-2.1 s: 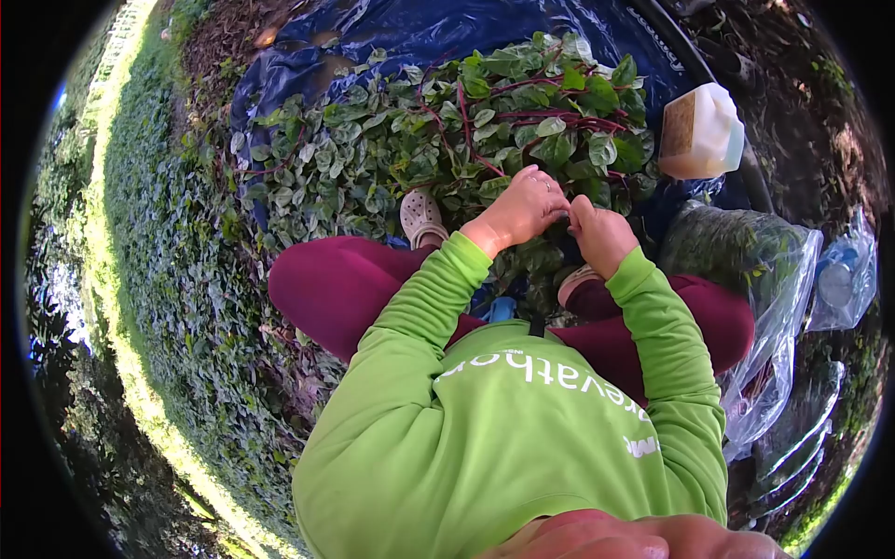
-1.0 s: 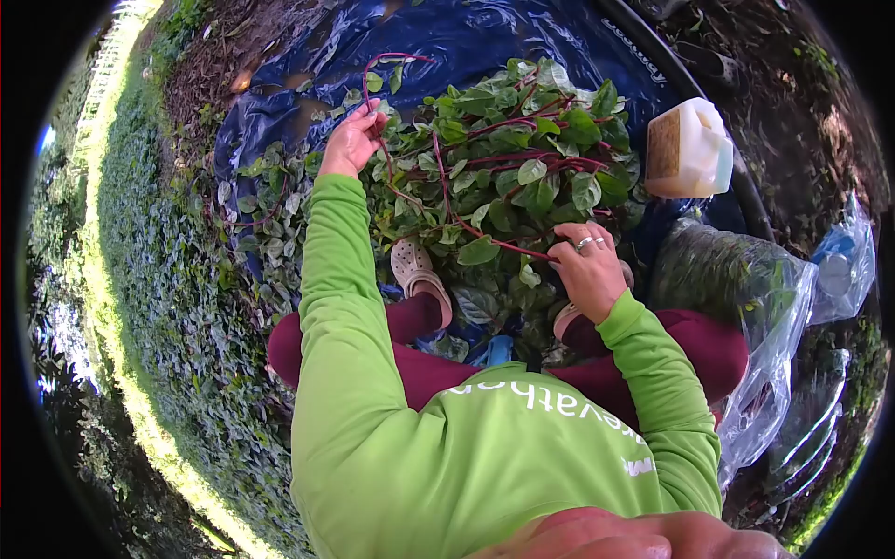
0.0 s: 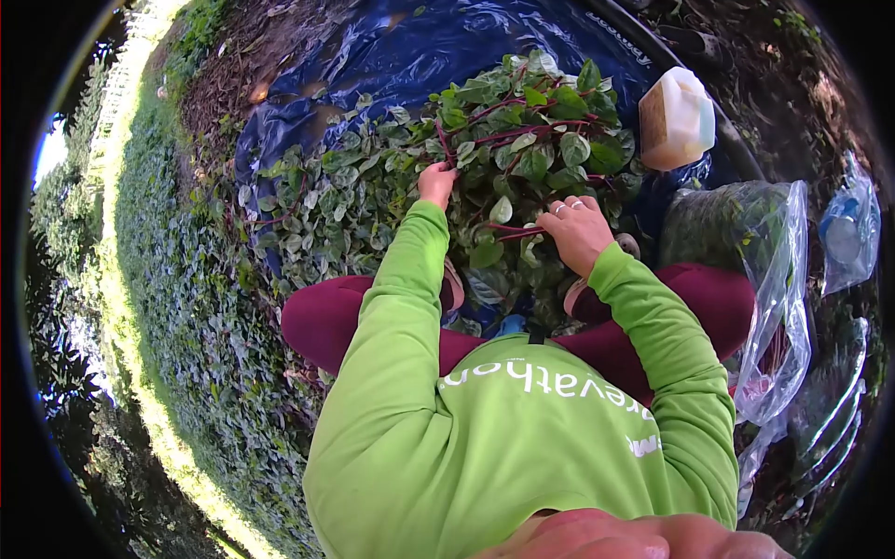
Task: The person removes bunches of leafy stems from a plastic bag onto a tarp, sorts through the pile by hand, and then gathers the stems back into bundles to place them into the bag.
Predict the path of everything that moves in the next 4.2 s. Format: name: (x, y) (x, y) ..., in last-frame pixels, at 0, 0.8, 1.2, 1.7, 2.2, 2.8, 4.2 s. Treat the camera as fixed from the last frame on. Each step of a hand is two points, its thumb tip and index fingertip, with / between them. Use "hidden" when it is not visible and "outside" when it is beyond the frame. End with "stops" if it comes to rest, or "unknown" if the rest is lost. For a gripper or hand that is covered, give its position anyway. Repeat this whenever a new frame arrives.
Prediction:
bunch of leafy red stems: (529, 233) (541, 221) (548, 215) (533, 226) (530, 232) (528, 239) (528, 240)
left hand: (456, 167)/(455, 163) (538, 159)/(544, 147) (535, 164)/(529, 159) (502, 144)/(503, 134) (495, 140)/(494, 134) (467, 152)/(462, 146) (494, 154)/(493, 142)
right hand: (557, 232)/(544, 222) (564, 220)/(560, 213) (569, 201)/(566, 193) (562, 225)/(551, 216) (557, 221)/(548, 212) (555, 233)/(546, 222) (554, 225)/(549, 221)

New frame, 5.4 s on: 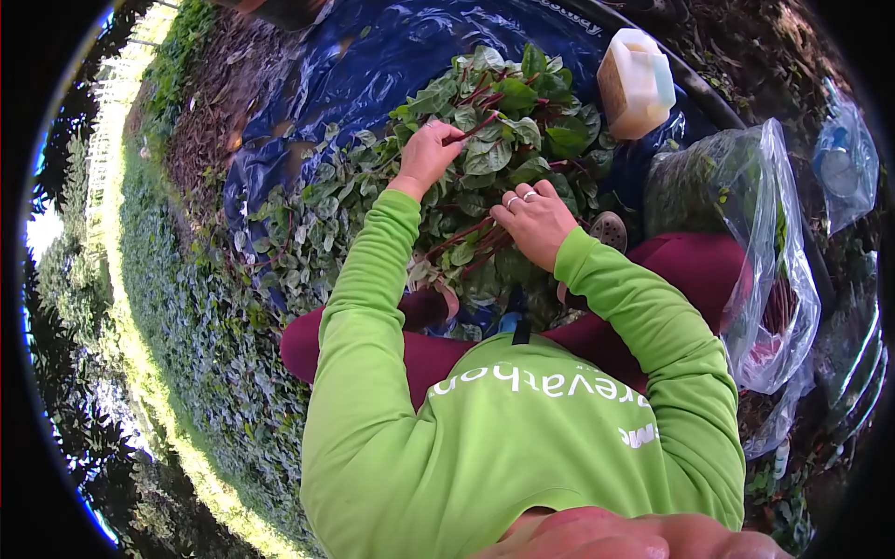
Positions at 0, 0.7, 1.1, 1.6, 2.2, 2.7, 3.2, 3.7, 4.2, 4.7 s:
bunch of leafy red stems: (489, 235) (493, 249) (492, 263) (499, 267) (485, 273) (489, 277) (494, 258) (490, 271) (493, 251) (508, 238)
left hand: (459, 144)/(457, 134) (494, 209)/(503, 212) (486, 218)/(500, 218) (491, 220)/(495, 230) (410, 193)/(450, 198) (460, 191)/(474, 195) (434, 181)/(434, 173) (434, 202)/(441, 201) (463, 201)/(443, 174) (509, 246)/(501, 222)
right hand: (514, 225)/(503, 214) (512, 227)/(506, 216) (508, 240)/(505, 232) (508, 244)/(505, 235) (502, 257)/(497, 248) (502, 262)/(491, 250) (517, 234)/(507, 221) (508, 249)/(503, 242) (517, 231)/(511, 220) (518, 240)/(509, 216)

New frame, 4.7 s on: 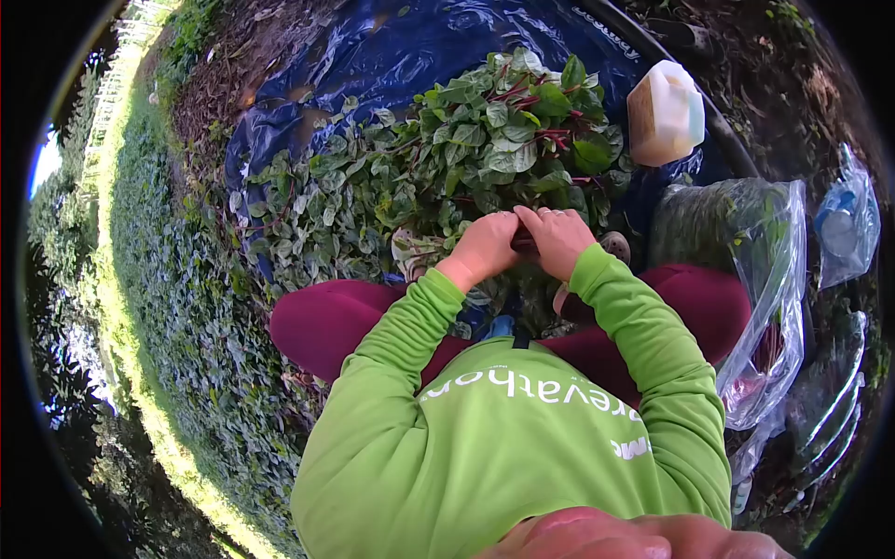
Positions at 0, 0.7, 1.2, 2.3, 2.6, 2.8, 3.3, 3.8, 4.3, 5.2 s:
bunch of leafy red stems: (523, 242) (513, 239) (511, 250) (511, 260) (517, 247) (504, 256) (514, 253) (519, 226) (516, 245) (522, 270)
left hand: (522, 250)/(518, 226) (508, 111)/(501, 94) (567, 186)/(554, 143) (523, 157)/(543, 143) (522, 215)/(534, 207) (504, 132)/(505, 127) (516, 101)/(515, 93) (518, 185)/(530, 181) (521, 103)/(529, 97) (552, 190)/(555, 177)
right hand: (534, 246)/(529, 221) (537, 236)/(535, 232) (533, 241)/(530, 237) (537, 252)/(533, 245) (546, 236)/(544, 228) (534, 247)/(531, 238) (537, 241)/(534, 233) (549, 219)/(548, 210) (539, 234)/(534, 222) (544, 270)/(544, 262)

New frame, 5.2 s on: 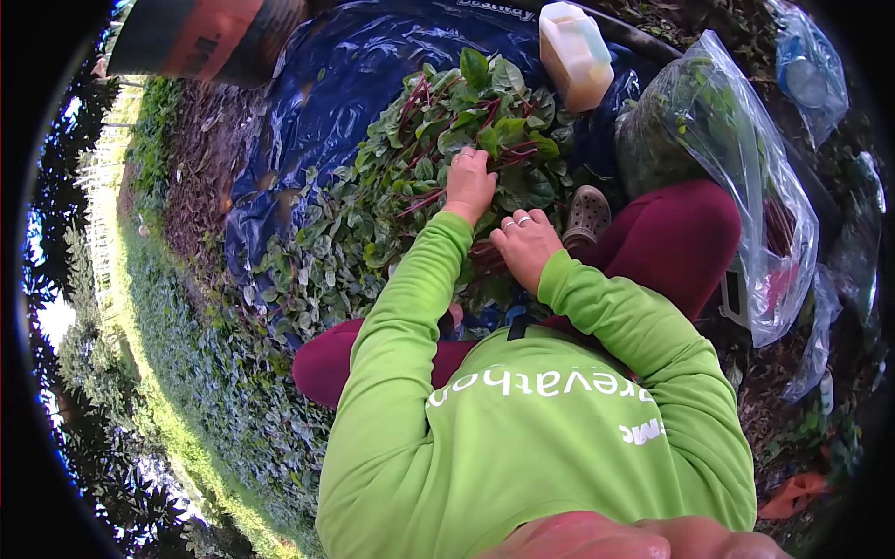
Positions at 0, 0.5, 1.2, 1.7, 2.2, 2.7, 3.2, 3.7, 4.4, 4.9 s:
bunch of leafy red stems: (487, 257) (484, 242) (474, 237) (479, 238) (504, 251) (482, 242) (473, 253) (468, 257) (485, 272) (485, 260)
left hand: (494, 173)/(492, 161) (472, 179)/(477, 169) (419, 171)/(426, 164) (486, 250)/(465, 231) (507, 253)/(495, 235) (476, 142)/(469, 135) (426, 157)/(423, 148) (432, 198)/(441, 190) (460, 185)/(453, 178) (475, 236)/(476, 227)
right hand: (508, 248)/(505, 241) (501, 223)/(499, 213) (498, 219)/(495, 214) (501, 230)/(489, 209) (511, 264)/(482, 216) (504, 221)/(501, 218) (495, 231)/(488, 221) (487, 232)/(485, 225) (504, 251)/(496, 244) (493, 235)/(477, 220)

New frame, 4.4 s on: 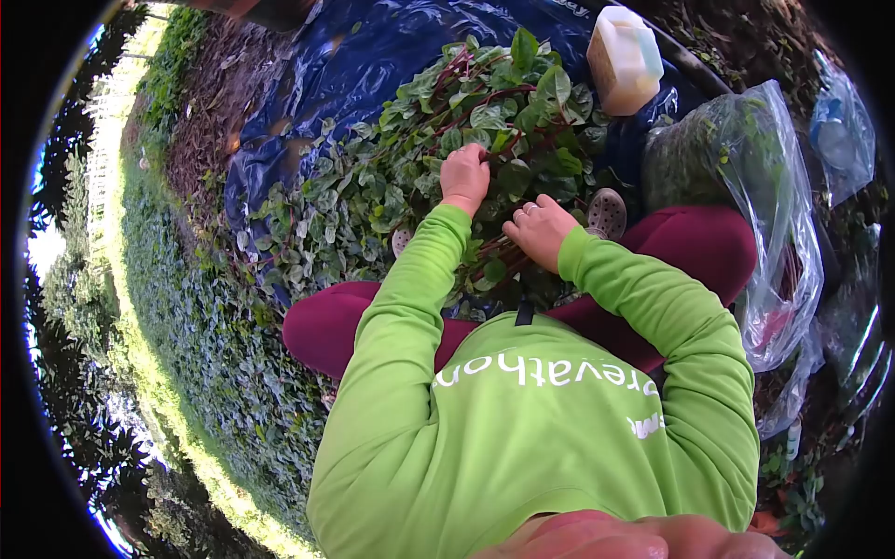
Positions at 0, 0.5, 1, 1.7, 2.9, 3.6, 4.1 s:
bunch of leafy red stems: (501, 256) (504, 243) (517, 242) (498, 226) (495, 248) (501, 249) (500, 263)
left hand: (487, 163)/(481, 155) (498, 218)/(500, 208) (529, 169)/(515, 165) (463, 184)/(468, 173) (412, 191)/(417, 191) (487, 213)/(490, 206) (518, 191)/(525, 208)
right hand: (524, 238)/(517, 230) (518, 220)/(504, 202) (537, 224)/(536, 219) (526, 210)/(519, 192) (521, 233)/(511, 221) (521, 232)/(517, 224) (516, 248)/(511, 237)

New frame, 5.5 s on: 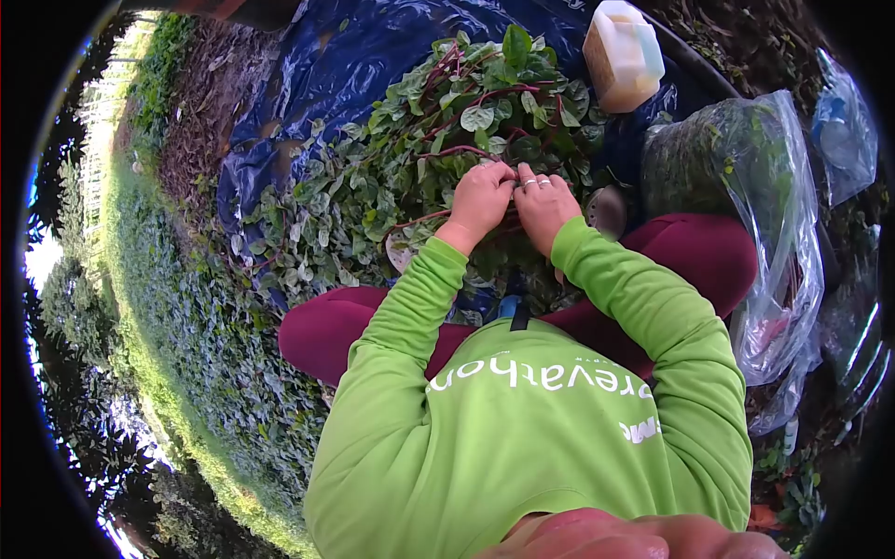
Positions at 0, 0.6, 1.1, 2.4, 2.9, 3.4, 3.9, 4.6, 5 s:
bunch of leafy red stems: (509, 224) (490, 226) (485, 255) (487, 230) (495, 254) (498, 268) (501, 262) (490, 254) (492, 274)
left hand: (512, 183)/(510, 178) (474, 188)/(480, 172) (432, 210)/(448, 210) (466, 216)/(477, 206) (467, 196)/(473, 204) (519, 172)/(516, 156) (520, 155)/(512, 148) (451, 226)/(465, 217) (483, 142)/(480, 132)
right hand: (528, 203)/(525, 189) (522, 213)/(516, 201) (511, 240)/(507, 233) (518, 209)/(509, 199) (513, 237)/(506, 228) (514, 246)/(507, 236) (518, 238)/(512, 227) (510, 236)/(504, 224) (513, 249)/(494, 239)

